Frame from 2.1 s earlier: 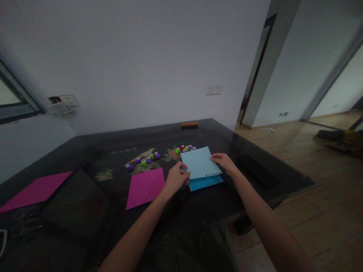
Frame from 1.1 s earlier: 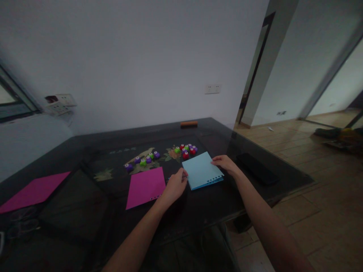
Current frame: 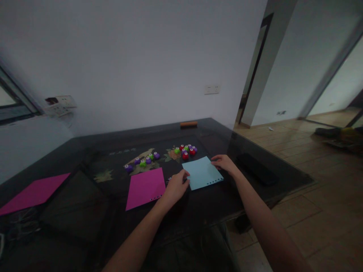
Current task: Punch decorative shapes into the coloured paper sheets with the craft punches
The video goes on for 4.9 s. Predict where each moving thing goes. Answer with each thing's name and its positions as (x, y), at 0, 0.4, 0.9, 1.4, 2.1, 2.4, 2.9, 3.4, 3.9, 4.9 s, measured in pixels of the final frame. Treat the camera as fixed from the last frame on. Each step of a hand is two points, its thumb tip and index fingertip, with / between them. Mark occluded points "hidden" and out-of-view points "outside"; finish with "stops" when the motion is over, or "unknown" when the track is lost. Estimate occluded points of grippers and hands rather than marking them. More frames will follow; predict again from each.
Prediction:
magenta paper sheet: (146, 187) (146, 187) (146, 187) (146, 187) (146, 187) (146, 187) (146, 187) (145, 187) (145, 187) (145, 177)
left hand: (188, 181)/(191, 177) (197, 193)/(201, 182) (193, 190)/(199, 180) (195, 191)/(199, 180) (147, 169)/(151, 167) (144, 170)/(148, 168) (146, 175)/(146, 170) (148, 182)/(146, 171) (146, 180)/(147, 171) (137, 164)/(137, 164)
right hand: (212, 163)/(211, 161) (212, 163)/(211, 160) (212, 163)/(210, 161) (212, 162)/(210, 161) (210, 157)/(208, 157) (183, 156)/(180, 156) (159, 174)/(160, 169) (154, 186)/(156, 170) (154, 186)/(155, 170) (156, 172)/(156, 170)

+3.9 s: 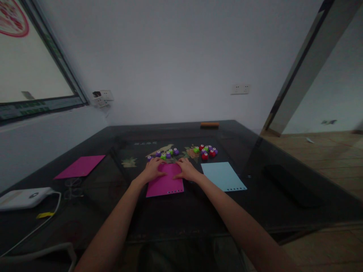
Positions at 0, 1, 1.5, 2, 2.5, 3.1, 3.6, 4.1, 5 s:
magenta paper sheet: (166, 179) (167, 170) (171, 152) (172, 149) (171, 151) (171, 151) (141, 140) (140, 141) (133, 141)
left hand: (165, 173)/(166, 164) (159, 156)/(159, 157) (162, 155)/(164, 154) (169, 160)/(168, 169) (173, 165)/(173, 166) (171, 163)/(171, 167) (154, 151)/(154, 152) (154, 152)/(155, 153) (149, 150)/(150, 152)
right hand: (172, 180)/(174, 165) (176, 167)/(176, 165) (183, 154)/(182, 155) (188, 149)/(186, 154) (188, 149)/(187, 155) (188, 149)/(186, 153) (180, 156)/(179, 159) (177, 152)/(179, 150) (167, 154)/(169, 152)

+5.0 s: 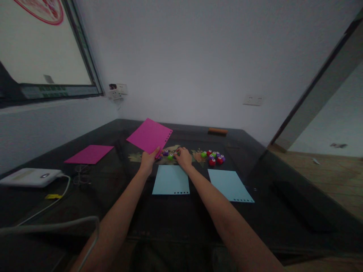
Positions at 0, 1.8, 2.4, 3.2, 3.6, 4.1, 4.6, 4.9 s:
magenta paper sheet: (150, 137) (151, 134) (170, 141) (189, 153) (189, 154) stops
purple craft punch: hidden hidden (198, 157) (203, 173) (205, 172) stops
left hand: (161, 147)/(161, 150) (160, 147)/(161, 150) (178, 155)/(178, 159) (196, 168)/(196, 174) (196, 168)/(197, 176) (197, 170)/(197, 175) stops
right hand: (175, 154)/(177, 152) (164, 157)/(161, 155) (195, 161)/(197, 155) (206, 174)/(203, 168) (207, 172)/(204, 170) stops

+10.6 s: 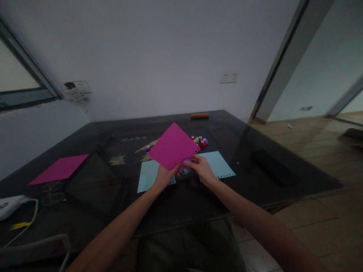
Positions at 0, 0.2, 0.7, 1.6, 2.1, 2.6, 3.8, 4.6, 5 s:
magenta paper sheet: (174, 146) (174, 146) (174, 145) (172, 145) (168, 143) (165, 142) stops
purple craft punch: (187, 160) (187, 160) (187, 160) (185, 160) (184, 159) (189, 157) (187, 162) (193, 157) (195, 151)
left hand: (181, 163)/(180, 167) (181, 163)/(180, 168) (181, 163)/(180, 168) (180, 163)/(180, 167) (176, 160)/(177, 166) (174, 158)/(176, 165) stops
right hand: (184, 163)/(184, 157) (185, 163)/(184, 157) (184, 162)/(184, 156) (183, 163)/(185, 157) (183, 162)/(181, 157) (191, 151)/(184, 158) (186, 158)/(185, 163) (195, 150)/(187, 153) (192, 155)/(191, 150)

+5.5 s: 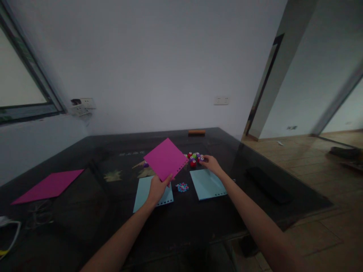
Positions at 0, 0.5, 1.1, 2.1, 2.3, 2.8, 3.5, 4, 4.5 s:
magenta paper sheet: (166, 159) (168, 160) (173, 163) (183, 166) (183, 166) (187, 165) (211, 175) (210, 181) (210, 181)
left hand: (172, 174)/(170, 184) (174, 175)/(172, 184) (176, 178)/(175, 186) (172, 174)/(172, 176) (169, 173)/(169, 174) (173, 171)/(169, 164) (196, 180)/(197, 179) (197, 186)/(195, 180) (197, 187)/(196, 180)
right hand: (200, 163)/(200, 159) (202, 165)/(201, 160) (203, 165)/(203, 160) (196, 162)/(197, 161) (196, 163)/(198, 160) (200, 162)/(201, 160) (221, 172)/(220, 170) (219, 175)/(219, 173) (218, 175)/(219, 172)

